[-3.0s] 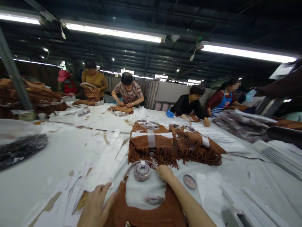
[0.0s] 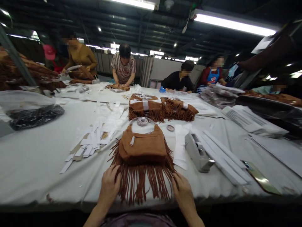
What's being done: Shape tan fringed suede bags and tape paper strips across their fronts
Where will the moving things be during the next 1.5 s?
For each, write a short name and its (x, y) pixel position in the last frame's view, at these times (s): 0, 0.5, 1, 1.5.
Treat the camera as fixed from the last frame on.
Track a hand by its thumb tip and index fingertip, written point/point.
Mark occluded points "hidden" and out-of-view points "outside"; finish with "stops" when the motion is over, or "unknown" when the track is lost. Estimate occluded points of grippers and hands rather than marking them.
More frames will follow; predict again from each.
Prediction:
left hand: (119, 173)/(120, 165) (139, 176)/(142, 167) (143, 172)/(140, 170) (142, 168)/(139, 168)
right hand: (172, 178)/(172, 173) (153, 176)/(147, 168) (152, 176)/(146, 170) (151, 171)/(147, 172)

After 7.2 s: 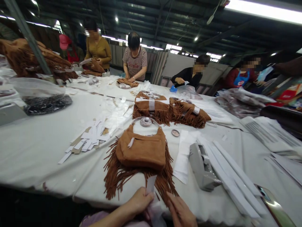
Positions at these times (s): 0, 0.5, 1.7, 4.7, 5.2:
translucent white paper strip: (153, 201) (141, 190) (137, 180) (138, 189) (138, 189)
left hand: (156, 194)/(155, 202) (141, 180)/(142, 181) (127, 167)/(128, 166) (145, 127)/(145, 127) (147, 125)/(146, 123)
right hand: (172, 208)/(167, 194) (147, 201)/(144, 192) (145, 191)/(139, 179) unknown

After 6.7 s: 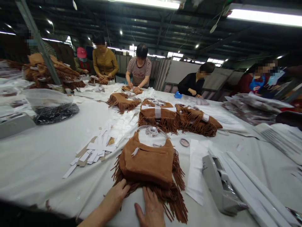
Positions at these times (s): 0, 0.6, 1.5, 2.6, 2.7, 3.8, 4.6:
tan fringed suede bag: (146, 164) (146, 163) (146, 163) (148, 167) (148, 164) (150, 162) (153, 164)
left hand: (122, 190)/(133, 186) (142, 209)/(150, 194) (144, 205)/(146, 206) (171, 171)/(168, 172) (170, 170)/(167, 173) (162, 164)/(166, 160) (179, 181)/(174, 176)
right hand: (138, 203)/(143, 186) (160, 199)/(154, 192) (167, 192)/(166, 191) (182, 184)/(175, 178) (182, 181)/(175, 178) (179, 174)/(181, 176) (178, 158)/(181, 160)

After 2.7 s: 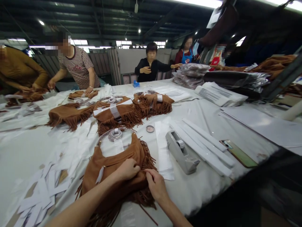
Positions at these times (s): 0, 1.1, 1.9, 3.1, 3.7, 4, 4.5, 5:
tan fringed suede bag: (115, 175) (116, 171) (120, 171) (119, 175) (118, 174) (121, 171) (120, 172) (119, 173)
left hand: (137, 167)/(135, 171) (129, 164)/(133, 158) (145, 175)/(141, 171) (138, 182)/(144, 178) (152, 183)/(143, 172) (143, 182)/(141, 176) (136, 180)/(140, 181) (153, 179)/(144, 172)
right hand: (148, 172)/(143, 172) (146, 166)/(147, 167) (142, 149)/(147, 149) (146, 151)/(139, 145) (150, 166)/(143, 163) (149, 164)/(143, 164) (143, 163)/(143, 159) (149, 172)/(146, 168)

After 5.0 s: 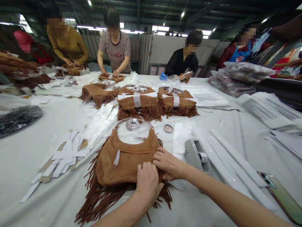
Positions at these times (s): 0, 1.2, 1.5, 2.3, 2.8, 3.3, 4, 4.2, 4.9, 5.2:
tan fringed suede bag: (130, 162) (132, 158) (132, 161) (126, 162) (122, 161) (125, 159) (121, 160) (122, 160) (124, 158) (125, 157)
left hand: (162, 183)/(155, 173) (160, 175)/(154, 171) (151, 200)/(147, 178) (108, 192)/(112, 186) (101, 169)/(102, 171) (105, 168)/(107, 173) (98, 168)/(99, 170) (99, 168)/(100, 169) (107, 167)/(105, 166) (110, 165)/(107, 166)
right hand: (160, 174)/(157, 169) (159, 163)/(155, 165) (164, 166)/(153, 161) (107, 163)/(111, 166) (103, 163)/(108, 166) (105, 163)/(109, 167) (99, 159)/(106, 164) (101, 159)/(103, 165) (99, 159)/(105, 164) (101, 159)/(107, 163)

